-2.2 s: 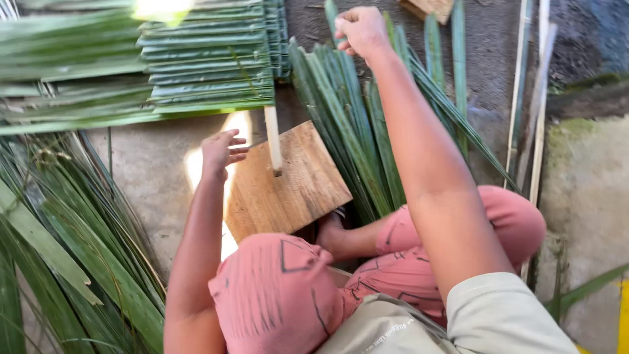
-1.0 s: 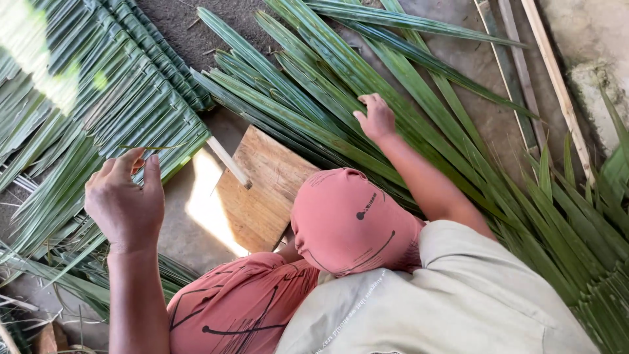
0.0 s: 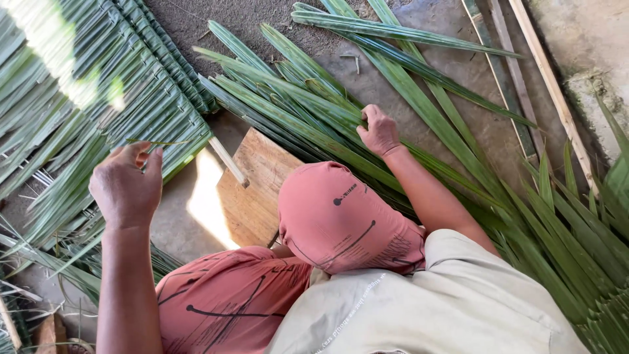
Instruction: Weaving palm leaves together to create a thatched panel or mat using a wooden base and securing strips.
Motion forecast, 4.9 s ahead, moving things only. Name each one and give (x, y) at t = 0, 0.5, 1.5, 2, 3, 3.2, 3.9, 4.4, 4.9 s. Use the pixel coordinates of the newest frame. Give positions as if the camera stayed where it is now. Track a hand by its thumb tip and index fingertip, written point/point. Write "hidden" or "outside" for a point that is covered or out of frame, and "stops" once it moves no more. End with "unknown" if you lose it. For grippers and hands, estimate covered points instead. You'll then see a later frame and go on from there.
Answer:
bunch of loose palm leaflets: (314, 113) (310, 114) (328, 107) (315, 118) stops
long light green palm leaflet: hidden hidden hidden hidden (365, 42) (362, 50) (345, 83) (313, 82) (313, 82)
left hand: (155, 151)/(146, 145) (155, 154)/(146, 147) (152, 146)/(143, 138) (151, 136)/(144, 128) (185, 150)/(179, 146) (187, 161)/(179, 156) (177, 161)/(172, 154) (174, 166)/(170, 158) (183, 166)/(178, 159)
right hand: (361, 125)/(364, 115) (347, 149)/(353, 133) (342, 144)/(351, 118) (408, 87)/(415, 59) (410, 74)/(412, 67) (405, 75)/(423, 57) (382, 129)/(395, 123) (385, 93)/(395, 73) (388, 60)/(386, 50)

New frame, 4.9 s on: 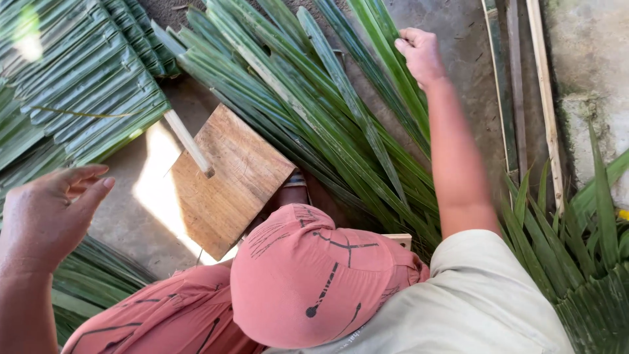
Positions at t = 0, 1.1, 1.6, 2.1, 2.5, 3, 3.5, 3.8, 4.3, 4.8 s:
dark green palm leaflet: (398, 69) (179, 158) (240, 174) (235, 142) stops
palm leaflet with pale blotched edge: hidden hidden (259, 72) (259, 72) (226, 85) (171, 136) (181, 125) (180, 126) (176, 129) (172, 130)
left hand: (104, 186)/(96, 171) (142, 166)/(151, 156) (232, 175)/(241, 172) (216, 156)/(219, 139) (179, 186)/(191, 180) (150, 155)/(165, 154) (152, 150)/(159, 151) (151, 151)/(157, 153) (145, 141)/(165, 147) (149, 140)/(165, 146)
right hand: (397, 44)/(398, 27) (231, 127)/(234, 123) (330, 188)/(331, 183) (294, 111)/(304, 92) (237, 95)/(215, 71) (163, 145)/(161, 137) (178, 131)/(179, 121) (175, 131)/(176, 121) (174, 133)/(178, 122) (168, 136)/(174, 127)

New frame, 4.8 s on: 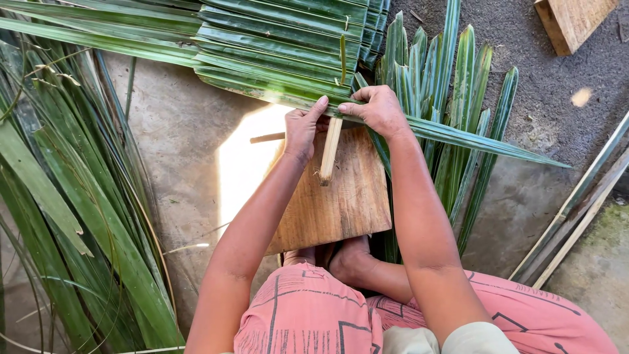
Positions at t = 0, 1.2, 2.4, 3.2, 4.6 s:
palm leaflet with pale blotched edge: (339, 104) (344, 109) (342, 108) (270, 92) (265, 95)
left hand: (325, 98)/(322, 111) (329, 97)/(327, 111) (330, 96)/(327, 112) (190, 78)/(190, 64) (328, 100)/(324, 112)
right hand: (341, 110)/(348, 106) (353, 119)/(359, 113) (346, 103)/(348, 110) (343, 106)/(341, 100) (349, 99)/(353, 93)

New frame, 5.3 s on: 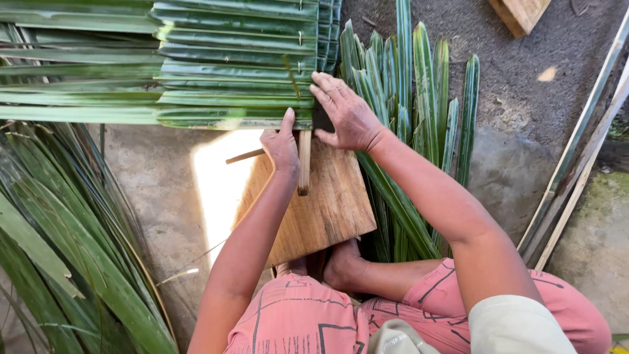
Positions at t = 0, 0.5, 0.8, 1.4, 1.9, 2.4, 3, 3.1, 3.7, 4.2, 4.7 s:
palm leaflet with pale blotched edge: (236, 118) (238, 117) (239, 114) (241, 116) (236, 109) (249, 109) (245, 105) (245, 108) (245, 99) (245, 101) (233, 100)
woven palm panel on a wooden stick: (239, 61) (242, 64) (242, 65) (243, 55) (239, 42) (258, 29) (246, 41) (247, 44) (247, 43) (246, 48) (240, 56)
left hand: (288, 113)/(292, 114) (290, 113)/(292, 116) (295, 111)/(293, 118) (289, 107)/(290, 115) (287, 105)/(286, 111) (292, 110)/(290, 109) (291, 101)/(284, 110) (291, 101)/(284, 109) (294, 96)/(281, 107) (295, 98)/(285, 106) (304, 85)/(274, 101)
right hand: (317, 130)/(311, 84) (317, 126)/(312, 84) (317, 125)/(312, 84) (317, 129)/(312, 83) (318, 129)/(312, 110) (332, 121)/(326, 106) (313, 117)/(310, 116) (316, 114)/(310, 114) (320, 113)/(311, 120) (312, 91)/(313, 92) (302, 103)/(312, 95)

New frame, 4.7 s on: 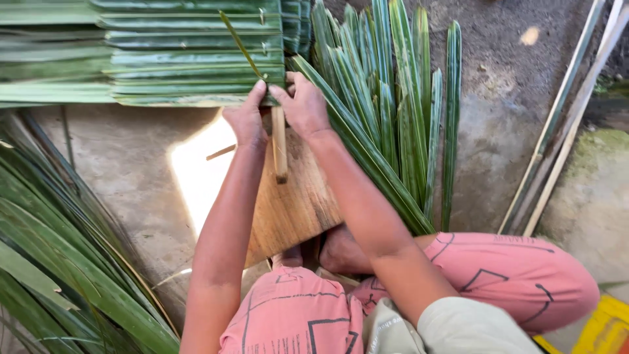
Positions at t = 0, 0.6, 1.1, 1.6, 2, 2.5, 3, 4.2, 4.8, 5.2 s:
glossy green palm leaflet: hidden hidden (382, 94) (321, 115) (271, 136) (283, 117) (280, 115) stops
left hand: (271, 72)/(244, 92) (261, 83)/(253, 95) (235, 114)/(236, 126) (310, 187)/(292, 137) (178, 125)/(184, 134) (187, 112)/(190, 125) (192, 110)/(196, 124) (259, 106)/(255, 109) stops
right hand: (271, 91)/(282, 81) (365, 131)/(377, 120) (379, 98)/(393, 93) (342, 142)/(346, 114) (289, 144)/(299, 135) (294, 122)/(297, 113) (290, 120)/(294, 109) (283, 116)/(284, 104) (282, 116)/(284, 107) (295, 117)/(293, 111)

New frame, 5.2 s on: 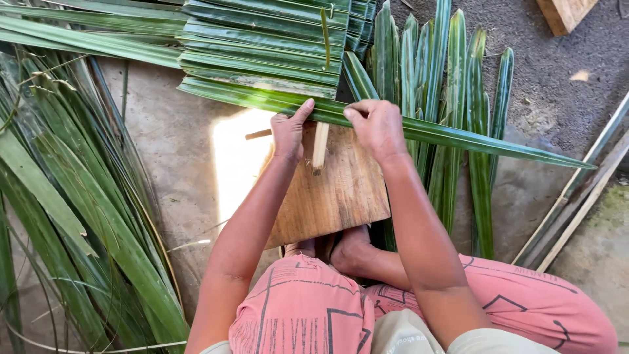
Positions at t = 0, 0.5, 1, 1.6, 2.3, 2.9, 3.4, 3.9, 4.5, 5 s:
palm leaflet with pale blotched edge: (259, 79) (259, 79) (259, 79) (259, 79) (259, 79) (259, 79) (253, 84) (255, 90) stops
glossy green palm leaflet: (329, 111) (327, 113) (324, 112) (298, 101) (245, 99) (247, 100) (249, 101) (252, 104) (253, 108) (250, 104)
left hand: (311, 99)/(304, 101) (310, 102)/(302, 101) (305, 101)/(302, 108) (272, 116)/(306, 115) (282, 93)/(282, 96) (306, 95)/(297, 97) (308, 97)/(298, 98) (310, 100)/(296, 96) (310, 99)/(298, 98) (309, 97)/(297, 92)
right hand: (345, 116)/(344, 111) (336, 120)/(349, 116) (317, 111)/(326, 116) (303, 99)/(311, 95) (310, 101)/(314, 96) (325, 95)/(338, 86) (328, 94)/(327, 87) (335, 88)/(342, 88) (336, 111)/(328, 121) (332, 110)/(334, 97)

